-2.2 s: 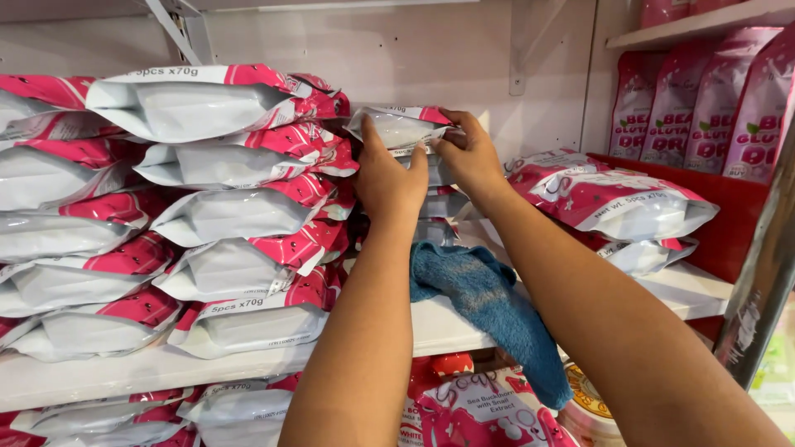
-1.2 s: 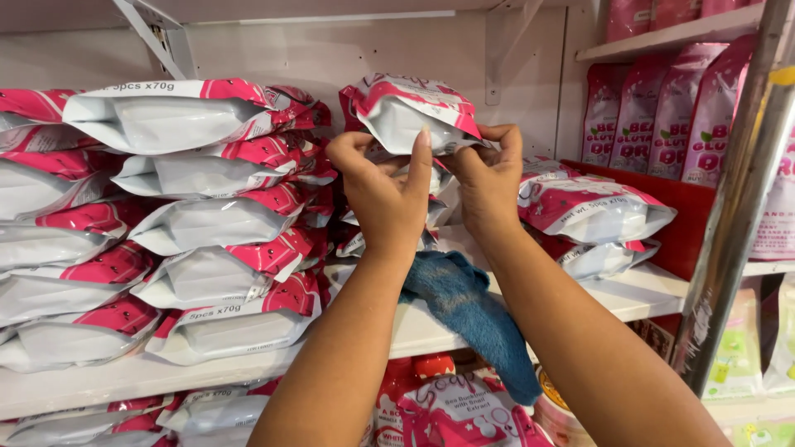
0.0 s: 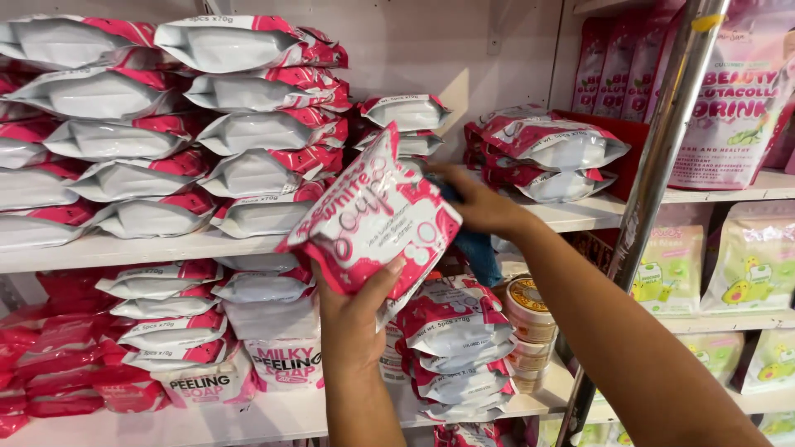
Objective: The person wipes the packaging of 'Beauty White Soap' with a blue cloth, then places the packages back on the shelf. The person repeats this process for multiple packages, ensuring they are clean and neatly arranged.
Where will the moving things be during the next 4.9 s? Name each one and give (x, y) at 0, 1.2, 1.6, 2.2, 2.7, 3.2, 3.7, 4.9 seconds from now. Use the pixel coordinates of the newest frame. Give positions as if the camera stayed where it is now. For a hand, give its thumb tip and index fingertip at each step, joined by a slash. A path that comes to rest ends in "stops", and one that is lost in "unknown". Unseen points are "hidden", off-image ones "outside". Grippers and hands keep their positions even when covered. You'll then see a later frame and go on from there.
blue cloth: (472, 242) (476, 276) (547, 265) (584, 309) (498, 326) (463, 313) (472, 265) (492, 348)
pink and white Beauty White Soap pouch: (376, 223) (478, 221) (480, 272) (490, 297) (417, 269) (359, 256) (341, 269) (342, 271)
left hand: (398, 269)/(350, 219) (458, 320)/(429, 294) (507, 338)/(458, 309) (469, 345)/(442, 296) (416, 303)/(413, 282) (390, 292)/(357, 260) (369, 307)/(322, 270) (316, 317)/(298, 257)
right hand: (433, 204)/(427, 169) (509, 344)/(504, 289) (581, 298)/(615, 249) (588, 285)/(585, 257) (481, 360)/(495, 333) (438, 323)/(450, 295) (435, 281)/(468, 248) (458, 281)/(447, 276)

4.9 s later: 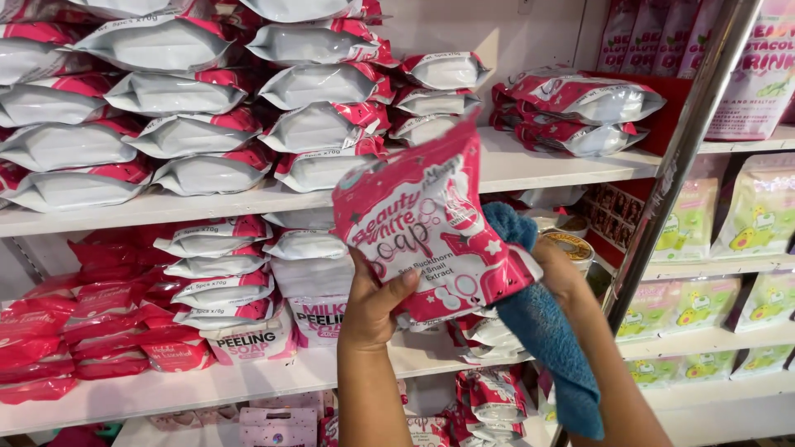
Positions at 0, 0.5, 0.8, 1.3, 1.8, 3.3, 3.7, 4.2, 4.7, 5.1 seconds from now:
blue cloth: (540, 310) (561, 336) (575, 310) (495, 197) (623, 197) (509, 142) (494, 137) (512, 164) (469, 244) (516, 207)
pink and white Beauty White Soap pouch: (429, 230) (456, 238) (507, 271) (509, 269) (440, 260) (420, 184) (396, 171) (421, 170) (436, 95) (482, 88)
left hand: (412, 272)/(376, 218) (415, 252)/(390, 220) (470, 295)/(453, 227) (481, 283)/(464, 231) (427, 270)/(405, 226) (456, 227)/(398, 184) (448, 223)/(378, 198) (434, 220)/(407, 197) (418, 131)/(369, 124) (463, 98)/(425, 86)
right hand: (517, 243)/(502, 240) (509, 244)/(504, 240) (504, 226)/(491, 217) (533, 209)/(518, 206) (635, 163)/(635, 147) (504, 177)/(516, 142) (491, 161)/(488, 131) (501, 158)/(524, 123) (482, 202)/(478, 186) (530, 152)/(534, 134)

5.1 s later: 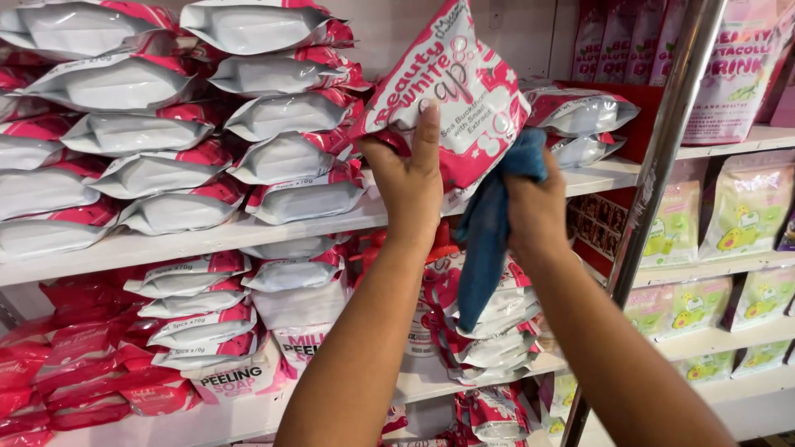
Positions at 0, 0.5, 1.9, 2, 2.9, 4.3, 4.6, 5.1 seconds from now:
blue cloth: (493, 217) (491, 187) stops
pink and white Beauty White Soap pouch: (447, 102) (447, 43) (548, 22) (545, 23) (520, 87) (508, 93) (525, 69) (525, 69)
left hand: (427, 113)/(391, 102) (420, 12)/outside (531, 17)/(492, 19) (531, 6)/(499, 17) (499, 68)/(473, 95) (481, 81)/(481, 55) (439, 93)/(441, 73) (435, 118)/(391, 73)
right hand: (503, 161)/(506, 143) (478, 149)/(491, 128) outside outside (544, 97)/(535, 70) (526, 69)/(508, 71) (473, 103)/(460, 73) (430, 100)/(447, 84)

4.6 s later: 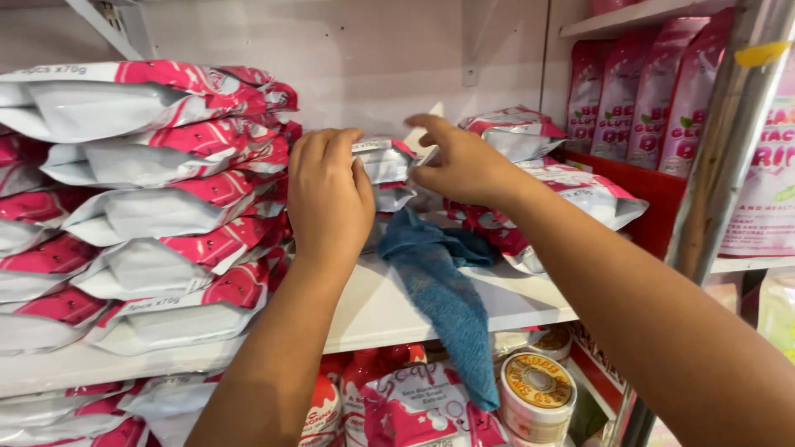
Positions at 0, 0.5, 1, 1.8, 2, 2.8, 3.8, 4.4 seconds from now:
blue cloth: (441, 286) (441, 286) (441, 286) (441, 286) (473, 359) (220, 445) (312, 429) outside
pink and white Beauty White Soap pouch: (379, 161) (346, 158) (374, 132) (198, 293) (84, 328) (83, 406) (201, 391) (228, 379)
left hand: (357, 163)/(357, 136) (365, 191)/(295, 133) (372, 177)/(328, 133) (216, 329)/(233, 238) (159, 380)/(140, 296) outside/(212, 416) outside/(224, 430) outside
right hand: (414, 174)/(398, 131) (367, 163)/(394, 140) (400, 144)/(428, 134) (407, 322)/(433, 191) (403, 310)/(414, 239) outside outside outside

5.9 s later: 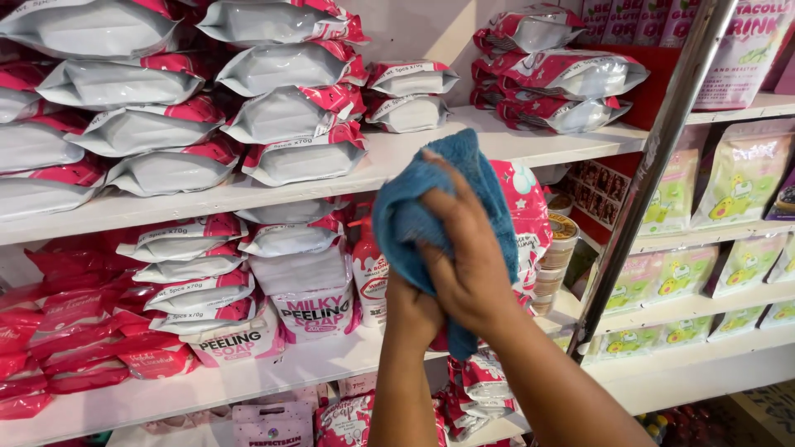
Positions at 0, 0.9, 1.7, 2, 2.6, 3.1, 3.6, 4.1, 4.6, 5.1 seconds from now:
blue cloth: (437, 217) (536, 226) (501, 187) (506, 189) (543, 202) (557, 257) (523, 288) (639, 269) (652, 179) (674, 270)
pink and white Beauty White Soap pouch: (515, 223) (452, 233) (396, 169) (393, 158) (411, 187) (434, 191) (421, 191) (539, 181) (626, 265) (617, 305)
left hand: (448, 252)/(424, 209) (413, 223)/(399, 184) (461, 229)/(443, 208) (450, 213)/(426, 191) (464, 216)/(460, 204) (473, 227)/(450, 212) (460, 225)/(433, 201) (531, 217)/(469, 196) (608, 245)/(556, 191) (645, 259)/(632, 225)
right hand: (426, 245)/(418, 198) (515, 172)/(504, 154) (502, 214)/(535, 165) (501, 220)/(521, 170) (536, 225)/(570, 176) (561, 236)/(564, 207) (527, 265)/(531, 234) (663, 237)/(629, 202) (658, 197)/(656, 155) (677, 290)/(680, 239)

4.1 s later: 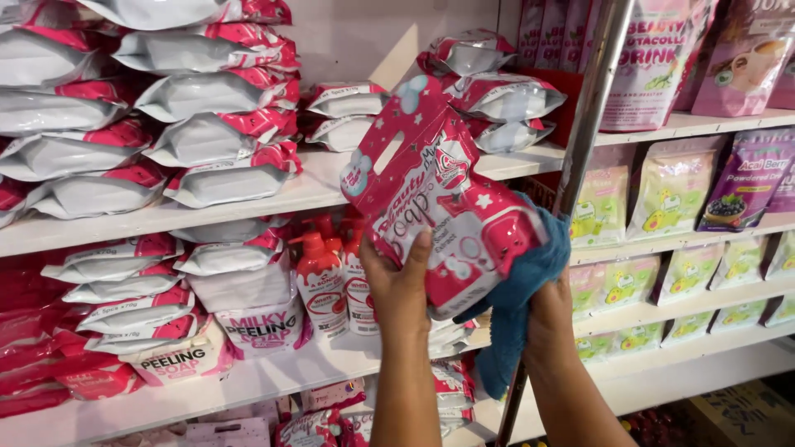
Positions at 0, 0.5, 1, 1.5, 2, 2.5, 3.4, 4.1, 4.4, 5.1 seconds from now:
blue cloth: (528, 279) (548, 198) (565, 284) (532, 260) (472, 182) (445, 218) (426, 101) hidden hidden (376, 113)
pink and white Beauty White Soap pouch: (437, 199) (506, 276) (502, 313) (461, 284) (435, 274) (399, 229) (396, 195) (378, 125) (433, 88) (468, 130)
left hand: (425, 233)/(379, 213) (474, 258)/(454, 208) (518, 270)/(520, 238) (465, 272)/(486, 268) (428, 267)/(452, 264) (399, 216)/(417, 208) (337, 173)/(366, 150) (364, 121)/(324, 92) (430, 105)/(365, 53) (483, 150)/(377, 80)
right hand: (542, 249)/(524, 217) (542, 212)/(542, 174) (551, 298)/(551, 252) (520, 266)/(512, 238) (471, 188)/(460, 150) (445, 244)/(453, 201) (431, 119)/(469, 75) (497, 76)/(491, 70) (446, 170)/(459, 77) (489, 175)/(526, 107)

